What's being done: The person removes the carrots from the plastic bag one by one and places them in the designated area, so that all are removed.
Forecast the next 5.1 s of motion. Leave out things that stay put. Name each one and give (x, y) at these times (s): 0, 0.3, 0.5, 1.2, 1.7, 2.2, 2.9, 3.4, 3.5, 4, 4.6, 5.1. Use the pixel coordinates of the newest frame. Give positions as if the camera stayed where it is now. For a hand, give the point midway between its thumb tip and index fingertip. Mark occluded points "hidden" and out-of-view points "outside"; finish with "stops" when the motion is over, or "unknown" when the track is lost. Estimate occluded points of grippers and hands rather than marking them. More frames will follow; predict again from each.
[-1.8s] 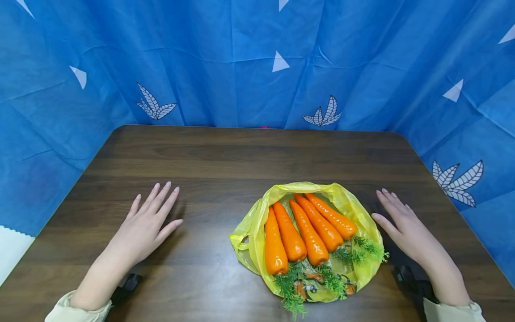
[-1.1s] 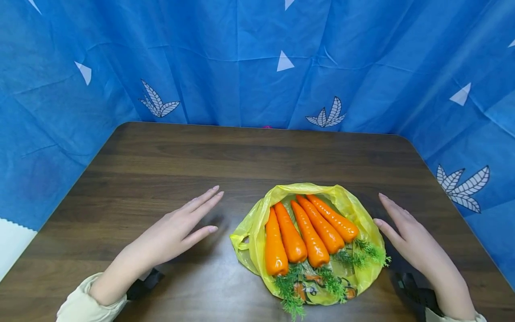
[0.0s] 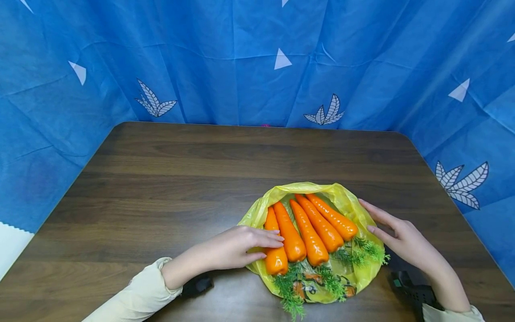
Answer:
left hand: (275, 254) (274, 256) (274, 257) (277, 252) (275, 252) (275, 252) (281, 258) (287, 264) (287, 263) (286, 259) (286, 255) (285, 254)

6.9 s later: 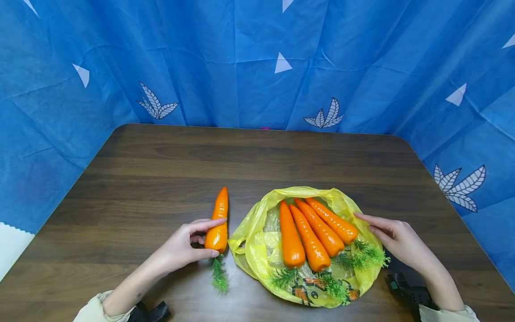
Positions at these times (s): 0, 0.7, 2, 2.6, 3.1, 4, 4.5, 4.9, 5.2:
left hand: (221, 239) (229, 240) (225, 232) (220, 221) (248, 215) (296, 255) (299, 256) (300, 256) (303, 255)

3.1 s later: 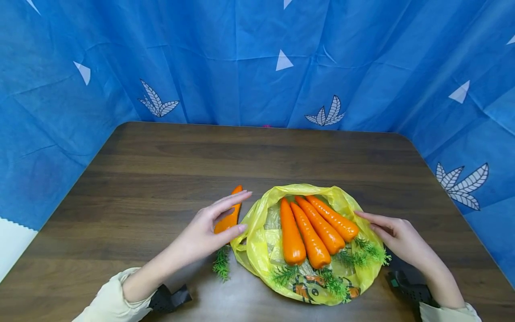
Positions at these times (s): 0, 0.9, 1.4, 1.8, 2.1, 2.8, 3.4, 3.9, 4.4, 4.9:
orange carrot with green top: (291, 235) (291, 235) (294, 236) (295, 235) (297, 235) (299, 233) (297, 235) (297, 238) (301, 237) (302, 237)
left hand: (248, 212) (296, 252) (299, 254) (301, 253) (304, 252) (307, 254) (304, 256) (300, 260) (298, 254) (298, 250)

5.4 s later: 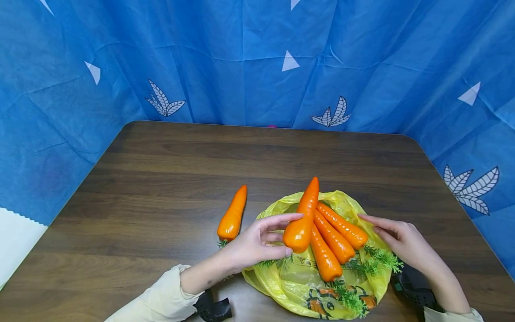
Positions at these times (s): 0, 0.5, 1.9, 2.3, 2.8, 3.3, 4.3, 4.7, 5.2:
orange carrot with green top: (303, 220) (261, 189) (212, 208) (219, 213) (216, 211) stops
left hand: (298, 236) (254, 206) (204, 221) (205, 225) (206, 224) (204, 222) (272, 206) (326, 226) (338, 258)

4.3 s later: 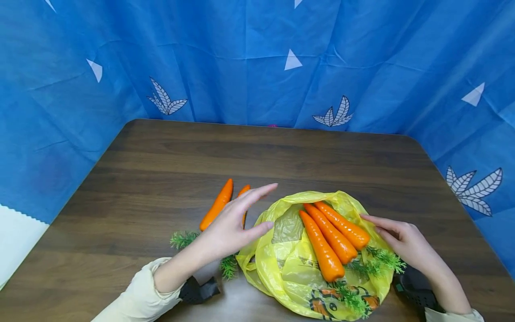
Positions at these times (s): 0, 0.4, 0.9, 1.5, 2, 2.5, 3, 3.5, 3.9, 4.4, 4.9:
orange carrot with green top: (323, 250) (323, 250) (324, 250) (322, 251) (321, 252) (321, 252) (320, 250) (317, 247) (309, 242) (299, 237) (276, 226)
left hand: (275, 207) (330, 227) (341, 259) (342, 277) (339, 275) (338, 271) (336, 263) (327, 251) (319, 246) (307, 237) (283, 226)

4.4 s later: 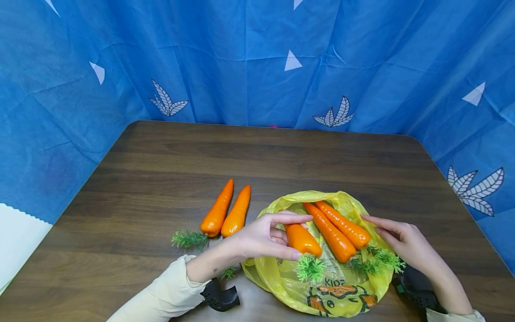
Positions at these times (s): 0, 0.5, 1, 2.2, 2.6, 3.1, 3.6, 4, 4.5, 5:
orange carrot with green top: (299, 237) (275, 225) (221, 204) (200, 210) stops
left hand: (307, 237) (282, 225) (227, 207) (195, 207) (195, 202) (196, 202) (205, 182) (263, 203) (345, 230) (353, 240)

